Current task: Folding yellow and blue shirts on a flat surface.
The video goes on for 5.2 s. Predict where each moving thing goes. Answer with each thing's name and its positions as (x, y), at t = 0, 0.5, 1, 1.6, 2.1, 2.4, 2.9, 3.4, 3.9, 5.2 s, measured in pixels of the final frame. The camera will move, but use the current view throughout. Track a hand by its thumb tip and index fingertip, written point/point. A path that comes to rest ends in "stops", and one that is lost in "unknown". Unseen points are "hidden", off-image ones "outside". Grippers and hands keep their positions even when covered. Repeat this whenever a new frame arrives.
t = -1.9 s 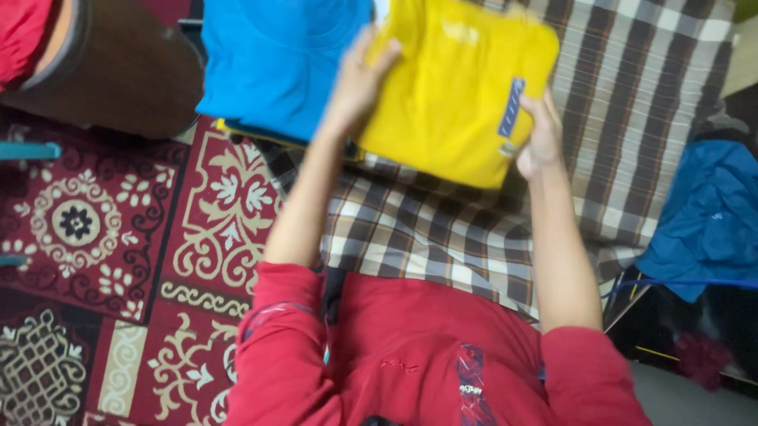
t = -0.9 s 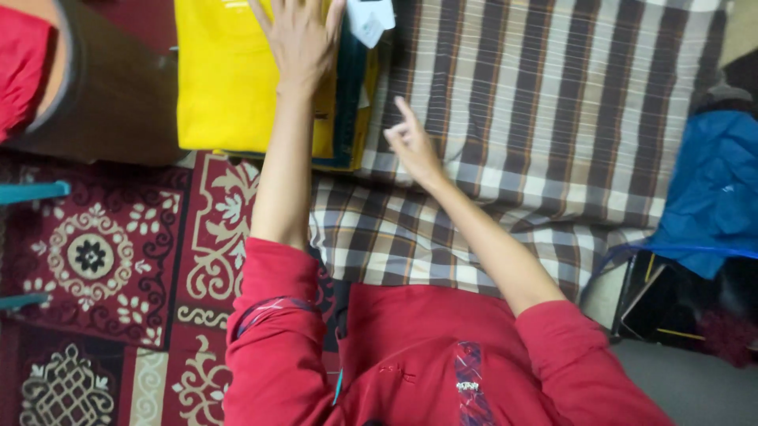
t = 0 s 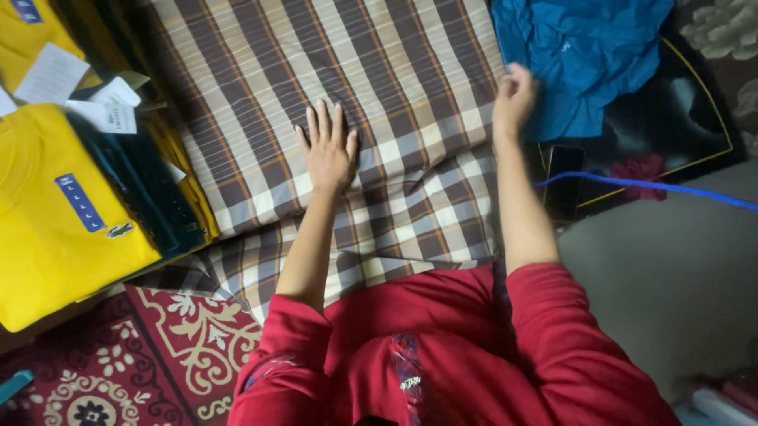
blue T-shirt: (563, 53) (567, 55) (564, 58) (430, 84) (423, 78) (397, 105) (383, 118) (380, 122) (373, 127) (333, 73)
crumpled blue shirt: hidden hidden (617, 61) (617, 61) (596, 55) (603, 60) (684, 20) (634, 67) stops
left hand: (357, 132)/(336, 105) (354, 130)/(335, 103) (354, 133)/(336, 105) (373, 147)/(345, 115) (299, 115)/(304, 115) (255, 153)/(266, 157) (222, 173)/(230, 170) (238, 175)/(233, 178) (267, 166)/(260, 167) (195, 62)/(173, 43)
right hand: (506, 82)/(511, 67) (569, 74)/(582, 63) (507, 35)/(529, 31) (406, 94)/(407, 65) (655, 39)/(653, 37) (621, 48)/(668, 32) outside (463, 98)/(469, 70) (532, 90)/(526, 69) outside

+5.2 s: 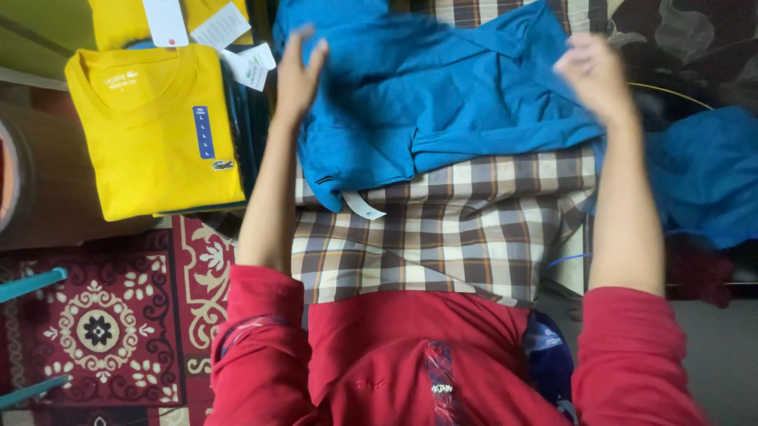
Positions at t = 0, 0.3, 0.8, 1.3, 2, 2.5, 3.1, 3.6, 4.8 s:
blue T-shirt: (438, 95) (445, 98) (442, 92) (430, 99) (452, 30) (451, 47) (453, 90) (436, 96) (431, 93)
left hand: (325, 52)/(312, 33) (352, 150)/(340, 129) (323, 112)/(324, 115) (310, 77)/(292, 82) (393, 69)/(372, 19) (354, 74)/(346, 88) (337, 200)/(320, 192) (340, 187)/(321, 183) (474, 145)/(470, 113)
right hand: (562, 69)/(572, 39) (527, 142)/(526, 115) (574, 135)/(574, 137) (557, 66)/(580, 46) (528, 59)/(540, 38) (574, 125)/(572, 109) (627, 176)/(619, 167) (463, 124)/(480, 99) (459, 124)/(465, 101)

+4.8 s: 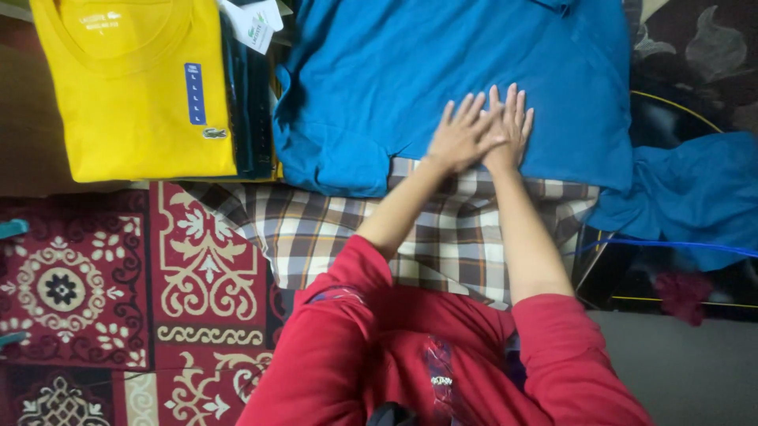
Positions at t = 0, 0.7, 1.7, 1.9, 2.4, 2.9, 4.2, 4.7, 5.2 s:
blue T-shirt: (456, 77) (455, 62) (461, 66) (464, 71) (466, 63) (463, 55) (453, 67) (461, 70) (457, 86)
left hand: (496, 140)/(495, 105) (380, 99)/(364, 69) (306, 18)/(293, 4) (320, 46)/(298, 36) (346, 1)/outside (336, 55)/(303, 34) (394, 83)/(368, 52) (388, 78)/(369, 56) (467, 119)/(459, 88)
right hand: (482, 114)/(491, 90) (378, 84)/(380, 50) (478, 62)/(503, 35) (479, 64)/(503, 37) (479, 61)/(503, 35) (479, 57)/(504, 31) (514, 35)/(532, 23) (443, 87)/(456, 54) (522, 111)/(549, 88)

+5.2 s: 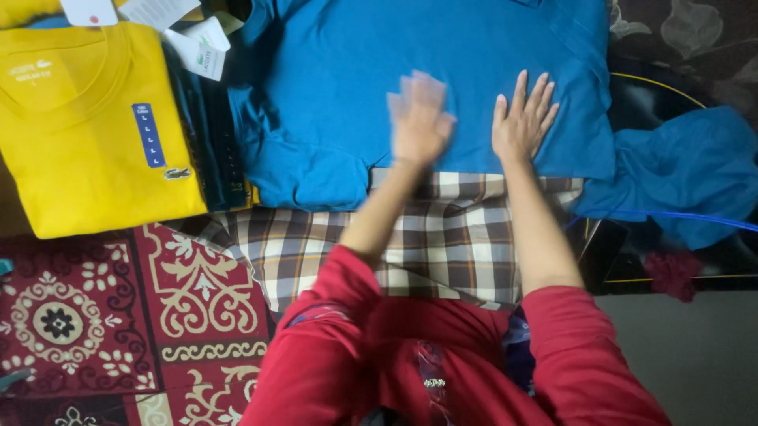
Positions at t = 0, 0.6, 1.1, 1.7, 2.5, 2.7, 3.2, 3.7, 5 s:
blue T-shirt: (432, 77) (426, 68) (424, 67) (429, 59) (425, 68) (426, 61) (440, 60) (449, 62) (453, 75)
left hand: (444, 111)/(434, 79) (301, 85)/(264, 71) (412, 78)/(388, 39) (415, 11)/outside (453, 92)/(441, 54) (354, 71)/(324, 42) (319, 79)/(288, 54) (324, 77)/(291, 50) (393, 174)/(375, 138)
right hand: (500, 98)/(525, 72) (502, 95)/(527, 70) (448, 64)/(467, 34) outside (493, 96)/(514, 68) (475, 96)/(495, 70) (338, 126)/(337, 90) (557, 99)/(579, 75) (541, 133)/(561, 109)

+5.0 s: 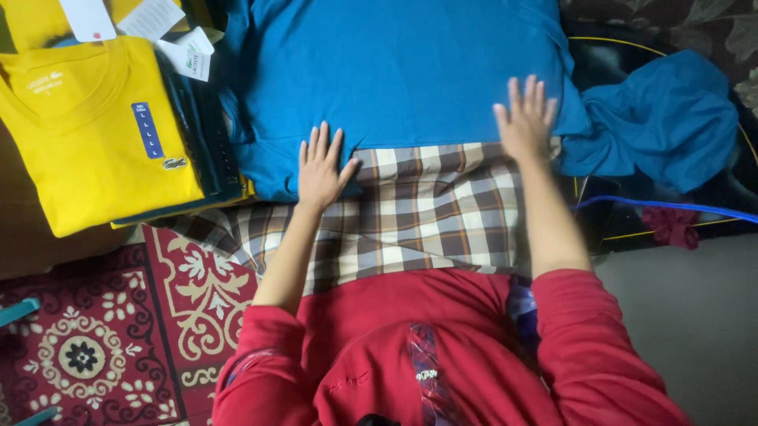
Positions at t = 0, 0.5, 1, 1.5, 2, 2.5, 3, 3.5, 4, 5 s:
blue T-shirt: (400, 59) (394, 54) (392, 54) (424, 107) (398, 54) (403, 54) (425, 105) (427, 107) (416, 100) (398, 105)
left hand: (358, 160)/(338, 129) (274, 202)/(270, 175) (273, 180)/(260, 182) (285, 246)/(278, 267) (214, 92)/(208, 87) (222, 103)/(216, 112) (269, 158)/(237, 149) (394, 150)/(379, 122) (300, 131)/(269, 113) (308, 127)/(283, 103)
right hand: (497, 102)/(514, 77) (565, 134)/(566, 111) (598, 117)/(591, 93) (639, 167)/(640, 155) (591, 60)/(593, 68) (610, 43)/(609, 63) (624, 119)/(640, 126) (404, 142)/(405, 112) (333, 128)/(324, 99) (310, 74)/(309, 43)

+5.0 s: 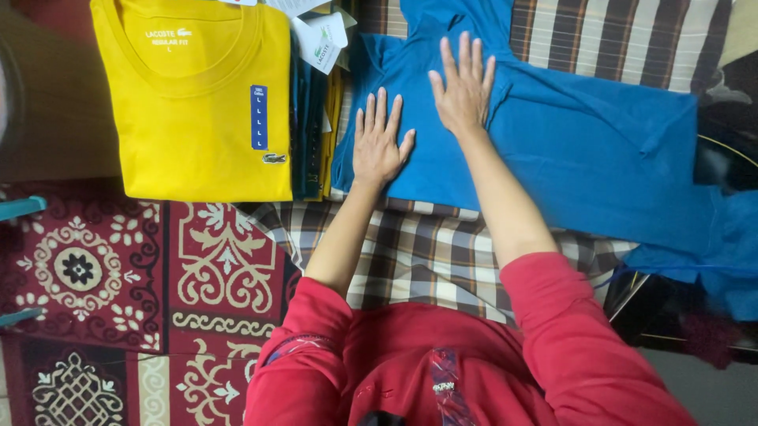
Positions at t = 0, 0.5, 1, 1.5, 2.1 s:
left hand: (414, 131)/(396, 96) (394, 118)/(399, 133) (371, 97)/(372, 92) (421, 132)/(405, 100) (425, 129)/(405, 96)
right hand: (433, 72)/(446, 40) (472, 80)/(484, 66) (448, 138)/(444, 121) (426, 146)/(429, 116) (541, 176)/(558, 147)

